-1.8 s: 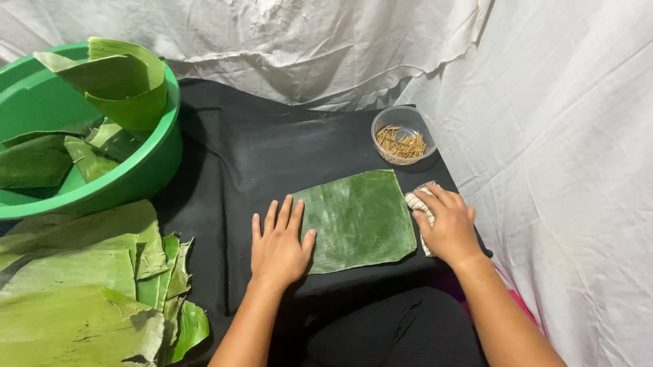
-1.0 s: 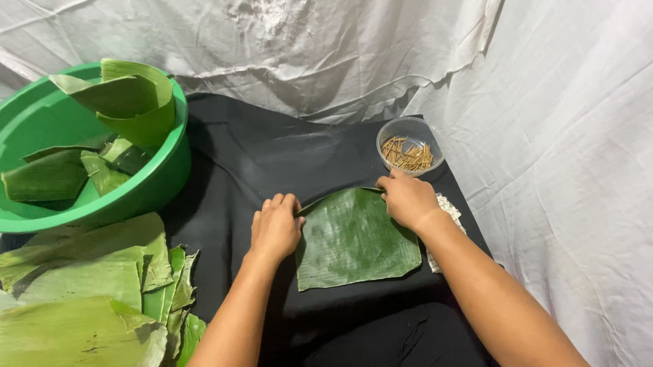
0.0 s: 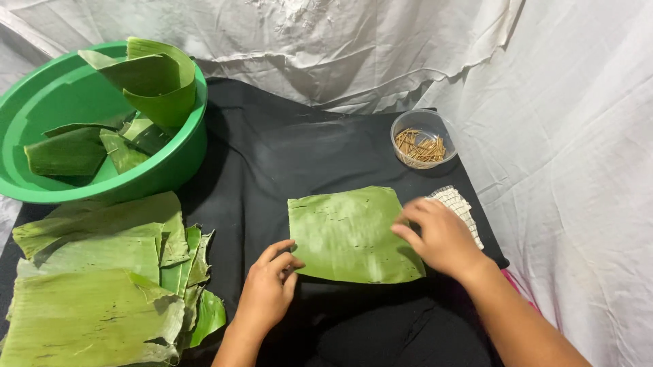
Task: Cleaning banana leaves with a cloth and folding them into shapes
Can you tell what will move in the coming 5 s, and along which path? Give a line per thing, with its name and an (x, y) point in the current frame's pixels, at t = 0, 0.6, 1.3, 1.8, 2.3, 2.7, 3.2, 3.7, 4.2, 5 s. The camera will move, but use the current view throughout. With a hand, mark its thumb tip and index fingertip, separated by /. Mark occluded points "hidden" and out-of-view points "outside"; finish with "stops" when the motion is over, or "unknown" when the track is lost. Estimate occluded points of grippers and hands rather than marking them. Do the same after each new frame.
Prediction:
squarish green banana leaf: (352, 234) (338, 287) (359, 245) (361, 249) (370, 256) (375, 286) (391, 283) (382, 265) (375, 244) (365, 224)
left hand: (289, 272)/(301, 270) (282, 240)/(291, 226) (291, 232)/(294, 226) (300, 231)/(310, 224) (336, 216)/(333, 216) (356, 245)/(341, 254) (369, 329)/(364, 266) (372, 321)/(358, 263) (359, 293)/(366, 265) (354, 262)/(370, 269)
right hand: (392, 230)/(399, 224) (316, 232)/(307, 225) (400, 212)/(406, 213) (395, 204)/(393, 198) (376, 234)/(374, 242) (412, 295)/(401, 282) (411, 262)/(407, 264) (418, 245)/(408, 245) (392, 210)/(387, 200) (384, 226)/(379, 204)

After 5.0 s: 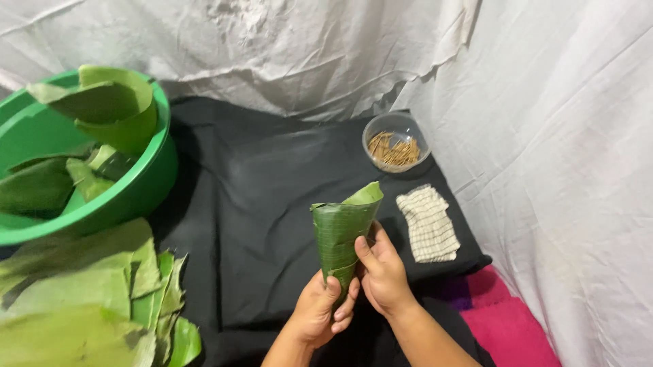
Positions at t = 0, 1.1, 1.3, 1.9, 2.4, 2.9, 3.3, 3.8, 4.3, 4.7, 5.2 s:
squarish green banana leaf: (342, 236) (351, 116) (350, 116) (349, 117) (350, 117) (351, 117) (352, 117) (368, 119) (367, 119) stops
left hand: (332, 277)/(351, 281) (348, 138)/(365, 138) (348, 139)/(364, 141) (347, 139)/(365, 137) (348, 140)/(366, 137) (347, 139)/(365, 137) (348, 143)/(367, 146) (357, 148)/(372, 158) (353, 147)/(374, 157) (354, 147)/(378, 155) (356, 148)/(380, 156)
right hand: (360, 238)/(356, 214) (396, 147)/(396, 146) (400, 143)/(396, 145) (402, 146)/(398, 149) (399, 141)/(397, 144) (393, 144)/(393, 147) (388, 153)/(384, 154) (381, 160)/(379, 162) (382, 155)/(378, 156) (387, 149)/(380, 152) (384, 150)/(380, 153)

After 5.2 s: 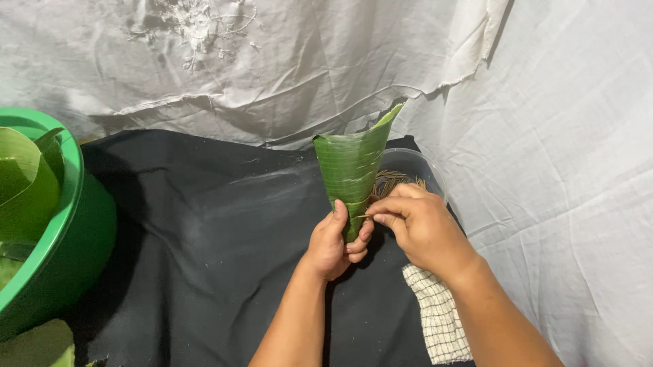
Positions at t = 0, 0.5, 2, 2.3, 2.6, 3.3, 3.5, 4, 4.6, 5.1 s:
squarish green banana leaf: (351, 170) (349, 171) (246, 282) (191, 305) (33, 220) outside (27, 184) outside stops
left hand: (338, 199)/(370, 205) (331, 197)/(370, 216) (204, 343)/(225, 311) outside/(155, 329) outside outside (10, 249)/outside outside outside outside
right hand: (375, 212)/(369, 215) (369, 214)/(364, 215) (238, 359)/(259, 303) outside/(202, 322) (50, 291)/(70, 258) (38, 226)/(25, 210) (71, 214)/(71, 199) outside outside outside

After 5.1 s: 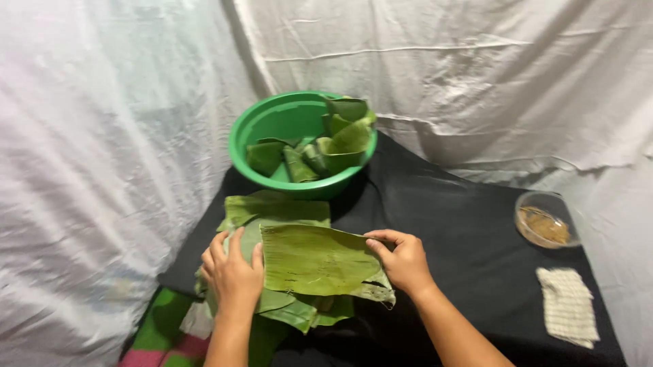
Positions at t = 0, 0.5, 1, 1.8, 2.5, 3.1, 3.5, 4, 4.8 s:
white checked cloth: (567, 306) (567, 306) (563, 270) (452, 246) (518, 232) (511, 249) (480, 241) (509, 247) (473, 248)
torn yellow-green banana leaf: (322, 262) (448, 270) (476, 274) (487, 268) (467, 270) (477, 269) (500, 270) (478, 269) (502, 269)
left hand: (260, 247)/(242, 231) (384, 242)/(380, 236) (411, 253)/(413, 245) (417, 264)/(416, 238) (422, 265)/(420, 238) (424, 265)/(421, 239) stops
right hand: (369, 242)/(366, 238) (482, 255)/(481, 249) (538, 273)/(547, 258) (426, 261)/(428, 243) (482, 246)/(476, 230) (491, 264)/(495, 245) (448, 255)/(448, 244) (487, 264)/(494, 248) (445, 265)/(449, 247)

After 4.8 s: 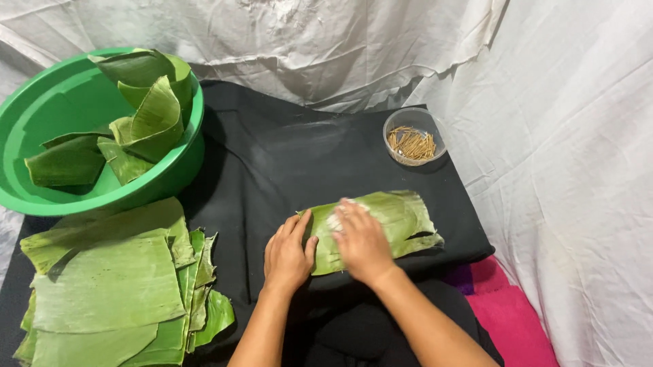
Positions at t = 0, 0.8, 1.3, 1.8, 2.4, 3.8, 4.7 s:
white checked cloth: (339, 218) (320, 224) (397, 200) (321, 225) (415, 197) (315, 230) (319, 226)
torn yellow-green banana leaf: (380, 224) (377, 227) (363, 231) (377, 227) (369, 231) (378, 228) (377, 228)
right hand: (333, 232)/(335, 209) (317, 243)/(314, 217) (399, 213)/(400, 191) (314, 244)/(316, 219) (419, 205)/(421, 184) (311, 241)/(316, 213) (315, 243)/(304, 217)

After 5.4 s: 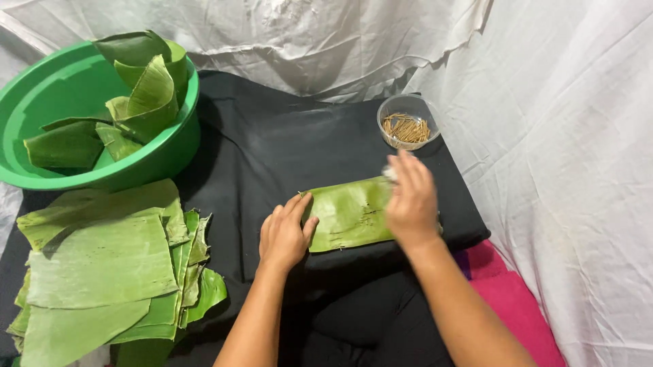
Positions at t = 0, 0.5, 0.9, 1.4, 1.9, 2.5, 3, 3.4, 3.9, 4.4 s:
white checked cloth: (391, 173) (333, 205) (405, 176) (316, 209) (414, 178) (328, 209) (420, 173) (320, 212) (405, 178) (334, 212)
torn yellow-green banana leaf: (362, 213) (383, 206) (366, 212) (376, 210) (368, 212) (383, 209) (370, 213) (381, 211) (366, 212) (383, 209)
right hand: (396, 179)/(392, 154) (331, 214)/(330, 192) (408, 185)/(409, 165) (304, 219)/(315, 195) (414, 187)/(420, 165) (328, 221)/(322, 204) (424, 184)/(422, 159) (315, 223)/(319, 201) (410, 183)/(408, 165) (322, 225)/(332, 194)

